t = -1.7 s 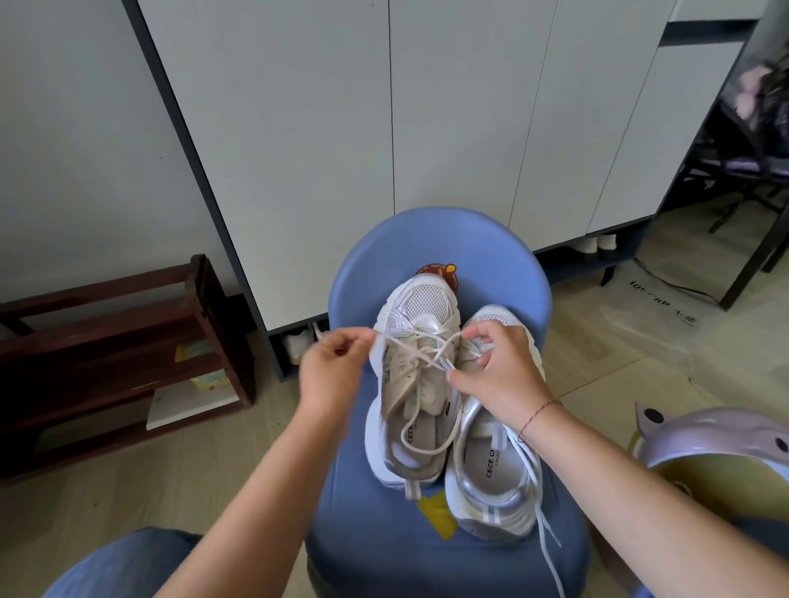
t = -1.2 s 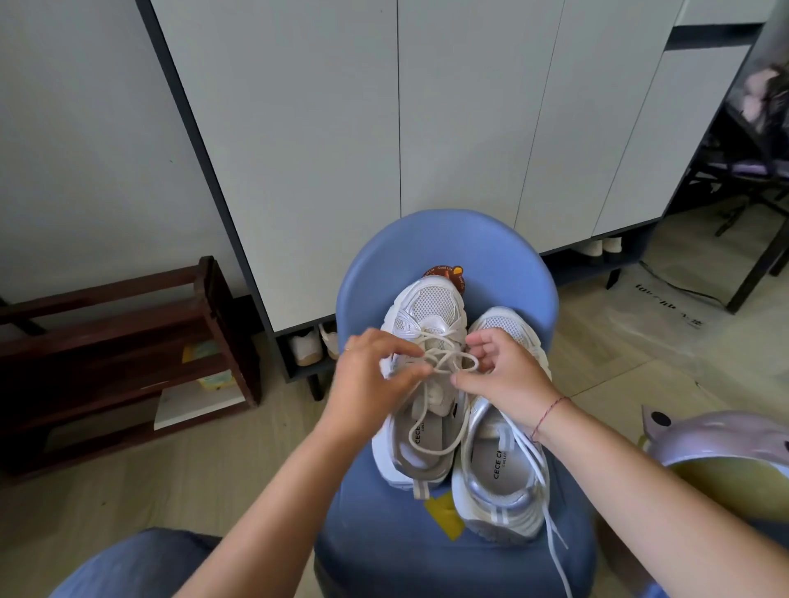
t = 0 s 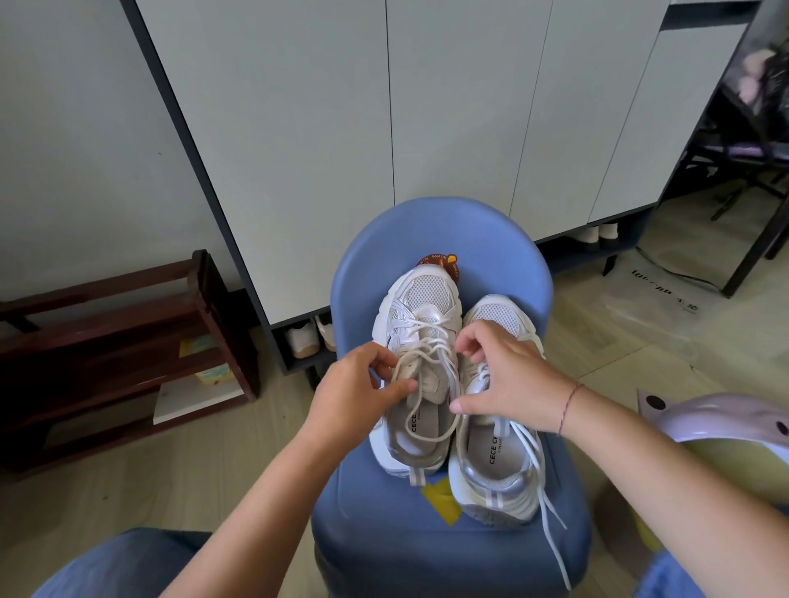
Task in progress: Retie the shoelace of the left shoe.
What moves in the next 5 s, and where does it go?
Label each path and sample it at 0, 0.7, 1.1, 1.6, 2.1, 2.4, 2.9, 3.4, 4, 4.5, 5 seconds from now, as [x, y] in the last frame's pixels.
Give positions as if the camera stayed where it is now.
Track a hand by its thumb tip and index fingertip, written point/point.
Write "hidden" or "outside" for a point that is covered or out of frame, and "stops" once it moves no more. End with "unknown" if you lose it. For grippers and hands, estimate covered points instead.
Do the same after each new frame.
white shoelace: [427, 361] [406, 364] [403, 348] [417, 340] [408, 332] stops
left hand: [416, 380]/[397, 368] [369, 393]/[376, 396] [351, 390]/[351, 399] [402, 369]/[406, 371] [391, 361]/[388, 353] [389, 351]/[393, 348] [382, 349]/[389, 345] [386, 349]/[392, 346] [392, 352]/[393, 349] [396, 355]/[389, 349] [391, 356]/[383, 351]
right hand: [447, 406]/[455, 352] [397, 368]/[387, 393] [436, 315]/[427, 320] [415, 330]/[409, 334] [415, 375]/[403, 369] [417, 384]/[394, 365] [416, 385]/[393, 364] [413, 385]/[392, 366] [412, 385]/[390, 364] stops

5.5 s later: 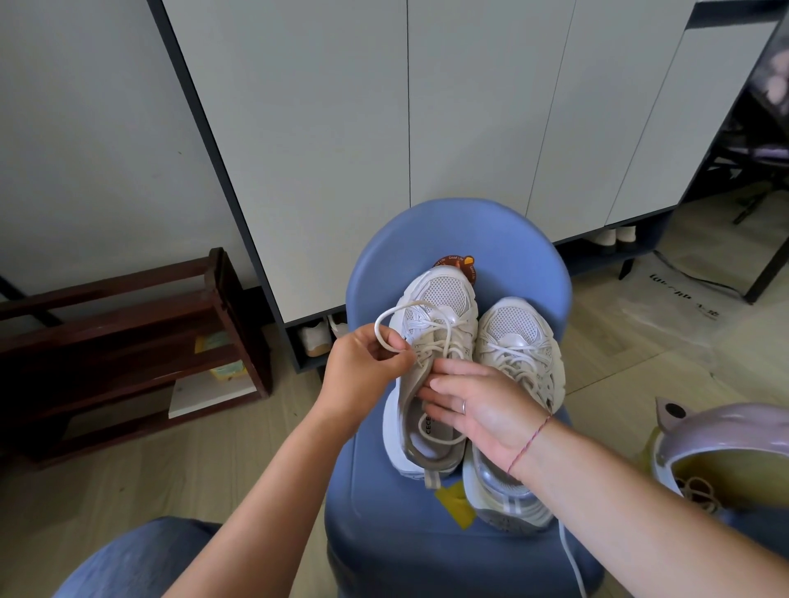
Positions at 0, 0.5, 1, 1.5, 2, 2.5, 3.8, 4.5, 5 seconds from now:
white shoelace: [428, 333] [427, 333] [429, 335] [427, 340] [427, 343] [443, 358] [441, 364] [433, 380] [436, 378]
left hand: [410, 355]/[404, 353] [408, 356]/[395, 355] [419, 361]/[405, 357] [415, 363]/[409, 352] [431, 375]/[420, 355] [429, 372]/[420, 360] stops
right hand: [429, 385]/[411, 362] [429, 385]/[411, 362] [427, 385]/[407, 360] [431, 390]/[404, 373] [427, 374]/[416, 374] [509, 350]/[501, 352] [446, 383]/[468, 386] [439, 431]/[440, 449] [449, 453]/[447, 445]

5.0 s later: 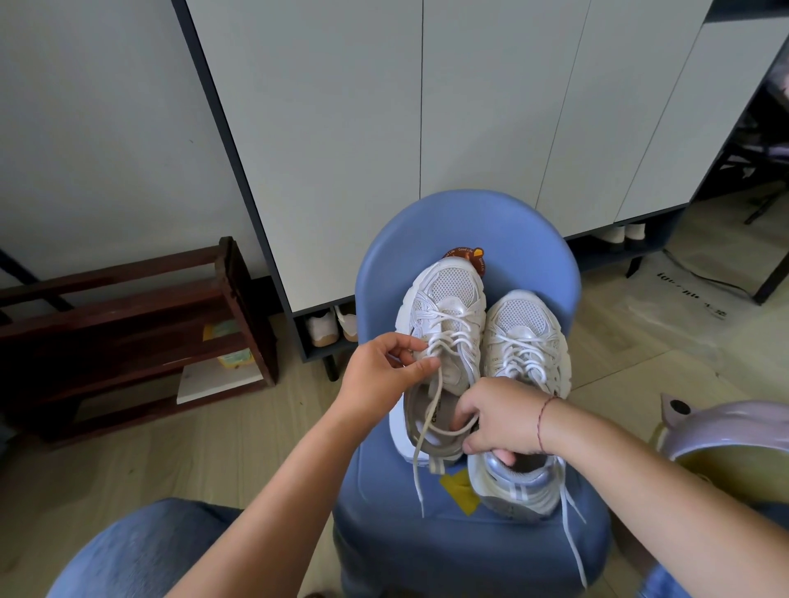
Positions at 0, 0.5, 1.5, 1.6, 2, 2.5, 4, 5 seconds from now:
white shoelace: [444, 367] [451, 348] [470, 333] [468, 333] [464, 333] [464, 333] [458, 335] [431, 349]
left hand: [437, 357]/[426, 347] [438, 358]/[426, 347] [458, 340]/[478, 351] [454, 340]/[475, 352] [452, 347]/[454, 377] [458, 362]/[478, 366] [463, 367]/[475, 375] [222, 317]/[241, 311]
right hand: [456, 440]/[453, 433] [493, 338]/[497, 341] [541, 286]/[534, 291] [518, 303]/[511, 313] [493, 337]/[492, 341] [490, 349]/[482, 351] [462, 353]/[481, 360] [462, 355]/[479, 320]

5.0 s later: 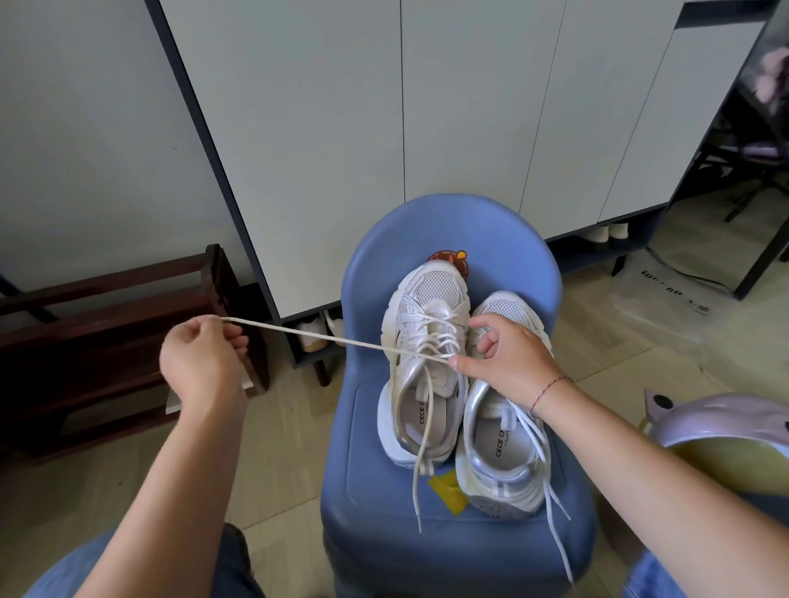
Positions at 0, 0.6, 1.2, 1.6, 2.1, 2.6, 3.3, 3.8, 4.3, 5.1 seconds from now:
white shoelace: [417, 351] [424, 372] [432, 382] [436, 413] [431, 360] [428, 361] [436, 355] stops
left hand: [205, 325]/[225, 319] [390, 473]/[396, 475] [416, 379]/[421, 389] [411, 381]/[410, 402] [418, 356]/[419, 390] [401, 339]/[405, 349] [426, 328]/[427, 327] [427, 326]/[427, 331] [429, 337]/[415, 338] [412, 337]/[407, 346]
right hand: [446, 356]/[463, 321] [447, 361]/[454, 341] [410, 416]/[415, 437] [420, 464]/[432, 485] [415, 360]/[431, 385] [437, 390]/[428, 373] [451, 330]/[448, 330] [456, 336]/[456, 341] [453, 332]/[458, 335] [466, 348]/[462, 351]

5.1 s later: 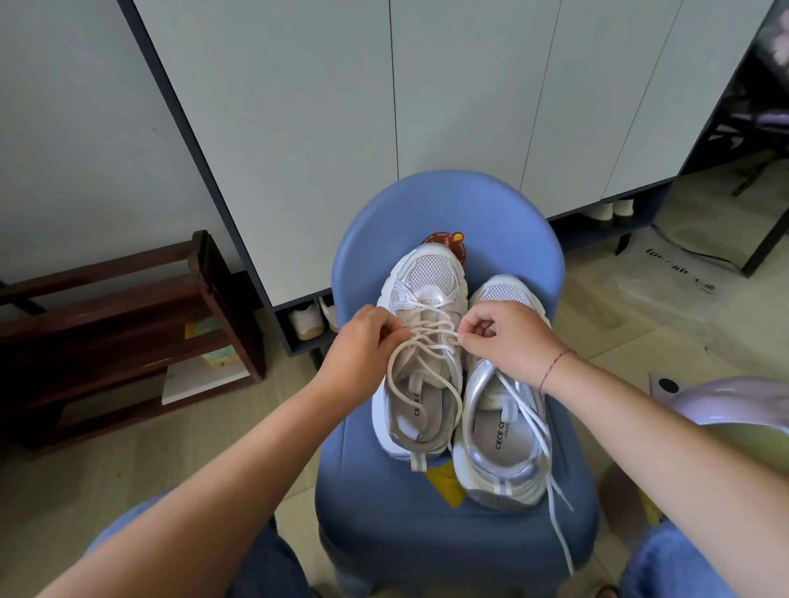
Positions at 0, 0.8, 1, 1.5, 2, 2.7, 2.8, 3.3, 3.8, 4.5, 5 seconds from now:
left hand: [406, 327]/[401, 336] [406, 334]/[402, 343] [392, 332]/[390, 341] [408, 335]/[402, 342] [422, 350]/[402, 395] [436, 371]/[445, 381] [432, 372]/[440, 382] [419, 354]/[421, 364] [411, 363]/[419, 378] [418, 372]/[428, 391] [427, 388]/[431, 385]
right hand: [463, 337]/[458, 340] [457, 350]/[457, 356] [466, 342]/[474, 349] [455, 333]/[459, 338] [437, 343]/[450, 360] [451, 381]/[458, 395] [453, 382]/[458, 395] [433, 365]/[438, 385] [443, 367]/[447, 378] [441, 385]/[453, 403] [414, 431]/[409, 413]

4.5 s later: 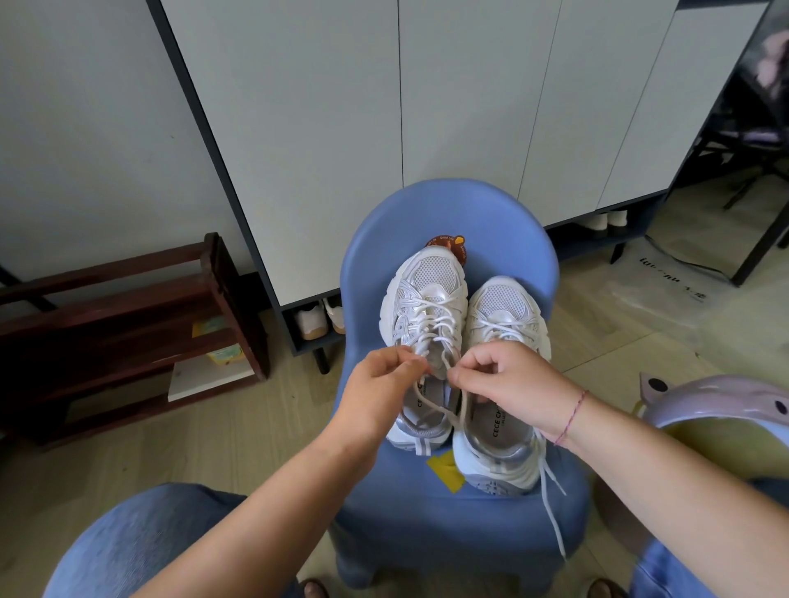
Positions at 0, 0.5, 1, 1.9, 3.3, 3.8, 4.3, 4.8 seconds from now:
white shoelace: [435, 348] [432, 342] [434, 324] [431, 332] [432, 338] [433, 338] [432, 327] [432, 327]
left hand: [422, 361]/[431, 378] [430, 375]/[434, 372] [421, 371]/[428, 372] [422, 391]/[413, 386] [415, 353]/[404, 341] [415, 351]/[405, 341] [415, 344]/[408, 341] [503, 351]/[486, 337]
right hand: [443, 372]/[454, 389] [418, 414]/[413, 397] [437, 316]/[433, 323] [428, 408]/[417, 403] [419, 427]/[399, 411] [398, 441]/[399, 399] [418, 426]/[420, 412] [510, 335]/[534, 356]

